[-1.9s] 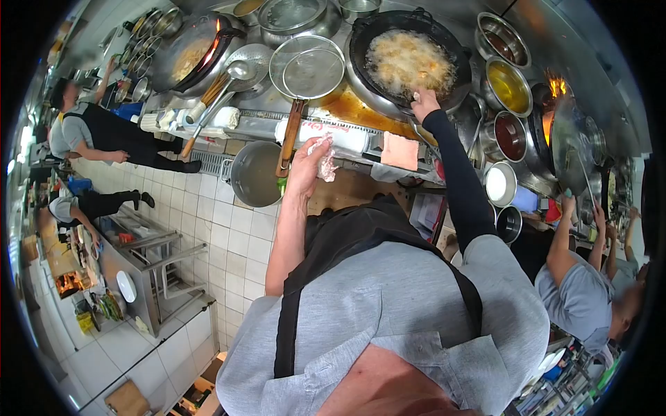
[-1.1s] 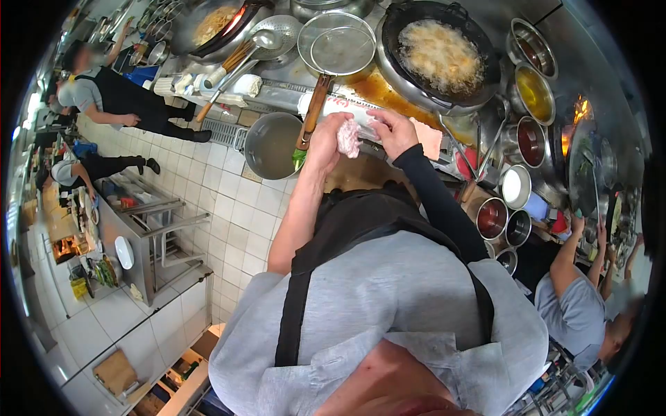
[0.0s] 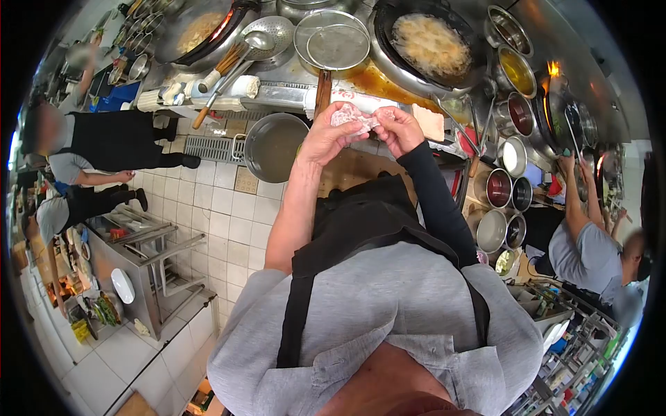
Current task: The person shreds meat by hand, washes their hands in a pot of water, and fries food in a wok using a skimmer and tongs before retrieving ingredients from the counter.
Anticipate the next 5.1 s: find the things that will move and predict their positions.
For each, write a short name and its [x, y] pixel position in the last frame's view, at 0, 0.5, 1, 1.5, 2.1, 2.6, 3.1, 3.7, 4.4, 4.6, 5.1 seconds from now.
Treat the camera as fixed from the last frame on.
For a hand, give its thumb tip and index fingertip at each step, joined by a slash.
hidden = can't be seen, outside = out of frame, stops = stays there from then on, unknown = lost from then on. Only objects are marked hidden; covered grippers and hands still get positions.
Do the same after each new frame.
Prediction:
clump of floured raw meat: [352, 118] [380, 93] [403, 83] [407, 87] [399, 86] [397, 77] [409, 73] [410, 74] [408, 75] [399, 73] [410, 77]
small floured meat piece: hidden hidden hidden hidden [419, 77] [428, 71] [422, 71] [428, 76] [424, 80] [441, 72] [427, 84]
left hand: [358, 124]/[355, 107] [375, 92]/[375, 80] [416, 87]/[408, 84] [409, 88]/[406, 77] [412, 90]/[407, 78] [406, 72]/[398, 67] [422, 75]/[410, 67] [417, 74]/[410, 68] [420, 80]/[412, 75] [410, 73]/[402, 69] [419, 75]/[412, 70]
right hand: [382, 115]/[377, 112] [405, 93]/[396, 91] [416, 98]/[415, 96] [427, 81]/[421, 81] [425, 76]/[422, 74] [437, 67]/[431, 67] [424, 67]/[416, 64] [424, 80]/[416, 70] [423, 87]/[416, 78] [438, 74]/[432, 70] [427, 76]/[420, 78]

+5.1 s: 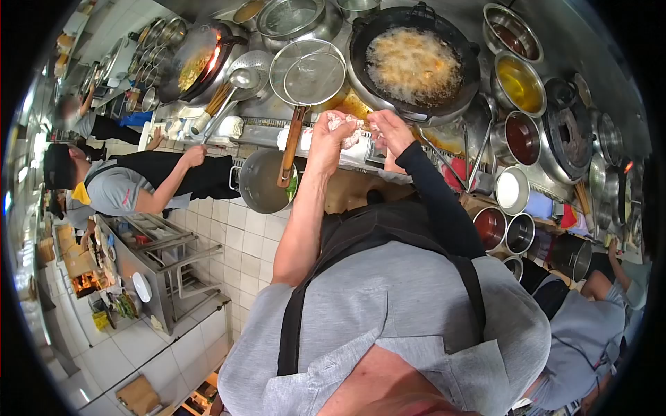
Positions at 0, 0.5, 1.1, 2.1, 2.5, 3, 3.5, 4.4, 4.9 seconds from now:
clump of floured raw meat: [342, 127] [345, 129] [344, 139] [342, 146] [338, 147] [345, 143] [353, 137] [351, 128] [336, 123]
small floured meat piece: [375, 127] [373, 123] [394, 116] [408, 113] [427, 94] [408, 99] hidden hidden hidden
left hand: [353, 123]/[346, 118] [356, 127]/[349, 121] [352, 133]/[348, 129] [348, 138]/[344, 133] [343, 138]/[341, 130] [341, 141]/[343, 127] [361, 133]/[360, 126] [359, 130]/[351, 120] [344, 124]/[338, 116]
right hand: [373, 117]/[367, 119] [383, 117]/[380, 114] [389, 115]/[387, 113] [416, 113]/[409, 109] [424, 97]/[425, 96] [405, 113]/[405, 102] [371, 143]/[370, 134] [370, 122]/[367, 119] [388, 113]/[379, 108]

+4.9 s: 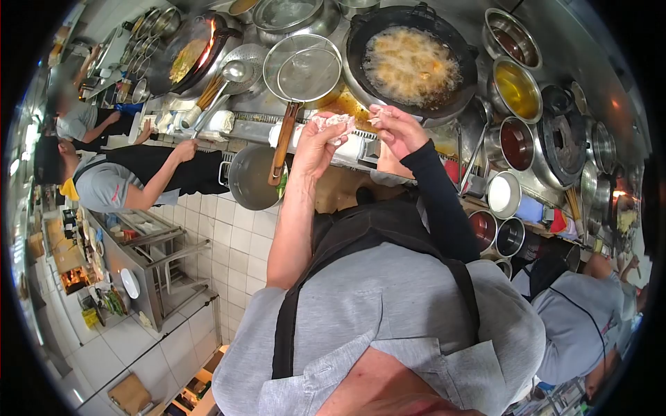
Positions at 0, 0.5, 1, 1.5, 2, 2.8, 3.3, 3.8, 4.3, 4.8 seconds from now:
clump of floured raw meat: [332, 124] [336, 130] [356, 134] [353, 145] [360, 143] [355, 135] [341, 136] [348, 143] [347, 147] [346, 135]
small floured meat piece: [379, 113] [380, 117] [378, 123] [375, 130] hidden hidden [399, 118] [407, 119] [415, 115] [429, 106]
left hand: [341, 125]/[335, 117] [345, 131]/[338, 120] [360, 148]/[358, 120] [357, 152]/[362, 137] [349, 122]/[363, 129] [342, 117]/[354, 118] [343, 123]/[345, 118] [348, 128]/[349, 124] [343, 132]/[345, 129] [345, 131]/[347, 123]
right hand: [386, 115]/[377, 109] [381, 119]/[374, 114] [356, 137]/[356, 130] [384, 122]/[377, 122] [364, 131]/[360, 120] [378, 118]/[373, 117] [410, 106]/[401, 106] [415, 111]/[410, 108] [412, 114]/[414, 120] [435, 109]/[433, 101]

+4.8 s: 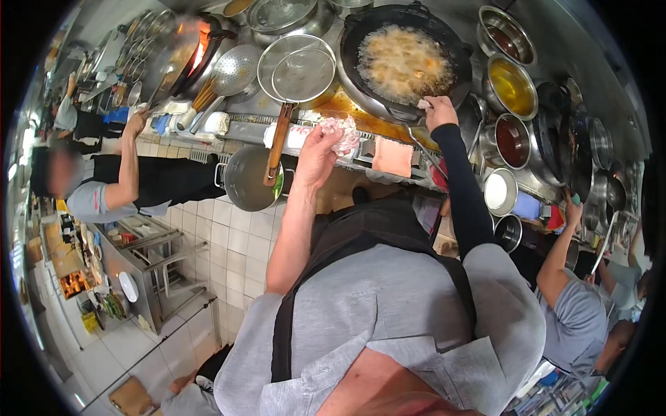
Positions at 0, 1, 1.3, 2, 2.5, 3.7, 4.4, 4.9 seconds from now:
clump of floured raw meat: [339, 134] [352, 140] [358, 133] [356, 133] [364, 148] [345, 144] [342, 142] [339, 143]
small floured meat piece: hidden hidden hidden hidden hidden [410, 126] [406, 124] [444, 105]
left hand: [338, 130]/[340, 122] [344, 141]/[349, 127] [344, 127]/[352, 123] [361, 135]/[364, 126] [366, 137]/[367, 136] [344, 130]/[347, 129] [341, 137]/[344, 129] [340, 135]/[342, 131]
right hand: [429, 107]/[427, 99] [380, 133]/[373, 123] [380, 129]/[371, 115] [370, 135]/[365, 121] [376, 142]/[372, 134] [411, 129]/[405, 114] [404, 124]/[400, 117] [439, 109]/[443, 95]

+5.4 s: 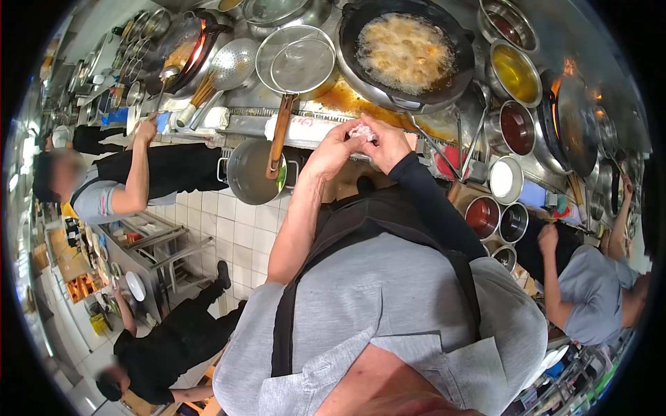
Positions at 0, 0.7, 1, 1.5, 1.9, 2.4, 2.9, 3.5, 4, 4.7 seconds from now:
clump of floured raw meat: [362, 133] [363, 132] [359, 130] [354, 131] [355, 124] [352, 121] [355, 122] [354, 123] [351, 124] [333, 122]
small floured meat piece: hidden hidden hidden [389, 110] [398, 117] [394, 115] [377, 127] [377, 127] [380, 131] [405, 123]
left hand: [366, 136]/[367, 125] [357, 131]/[361, 125] [356, 130]/[362, 120] [355, 132]/[361, 121] [335, 110]/[357, 112] [336, 111]/[354, 109] [360, 124]/[357, 115] [361, 125]/[353, 118] [365, 129]/[361, 116] [340, 120]/[335, 112]
right hand: [366, 143]/[366, 116] [376, 128]/[368, 119] [380, 122]/[370, 115] [390, 115]/[381, 109] [395, 116]/[390, 110] [396, 119]/[386, 112] [373, 131]/[373, 121] [376, 129]/[376, 125] [373, 131]/[372, 135] [410, 119]/[406, 119]

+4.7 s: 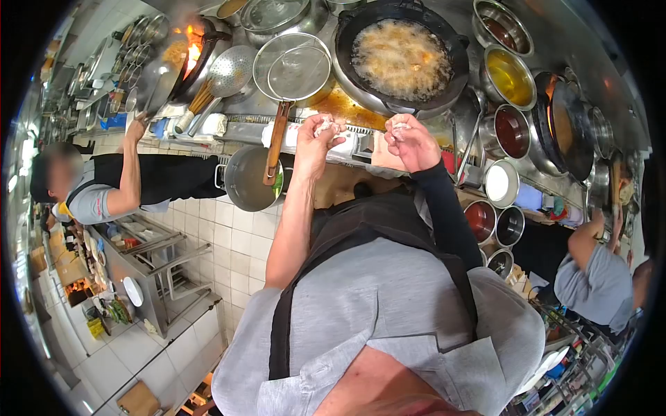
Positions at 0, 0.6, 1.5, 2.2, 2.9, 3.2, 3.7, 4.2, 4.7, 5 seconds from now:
clump of floured raw meat: [328, 129] [325, 137] [314, 141] [338, 142] [346, 137] [346, 135] [341, 142] [334, 139] stops
small floured meat piece: [399, 129] [410, 120] hidden hidden hidden hidden hidden hidden hidden hidden
small floured meat piece: hidden hidden hidden hidden hidden hidden [364, 139] [373, 134] [374, 131] [390, 115]
left hand: [335, 127]/[331, 119] [333, 132]/[329, 127] [318, 134]/[314, 131] [339, 141]/[336, 134] [347, 140]/[347, 132] [347, 140]/[347, 133] [341, 135]/[345, 130] [336, 133]/[338, 127] [333, 128]/[339, 124] [341, 134]/[341, 130]
right hand: [403, 125]/[399, 125] [409, 118]/[407, 111] [359, 156]/[356, 155] [343, 149]/[336, 129] [354, 134]/[350, 127] [354, 135]/[355, 131] [365, 131]/[360, 132] [373, 124]/[366, 126] [368, 130]/[366, 132] [386, 118]/[385, 111]

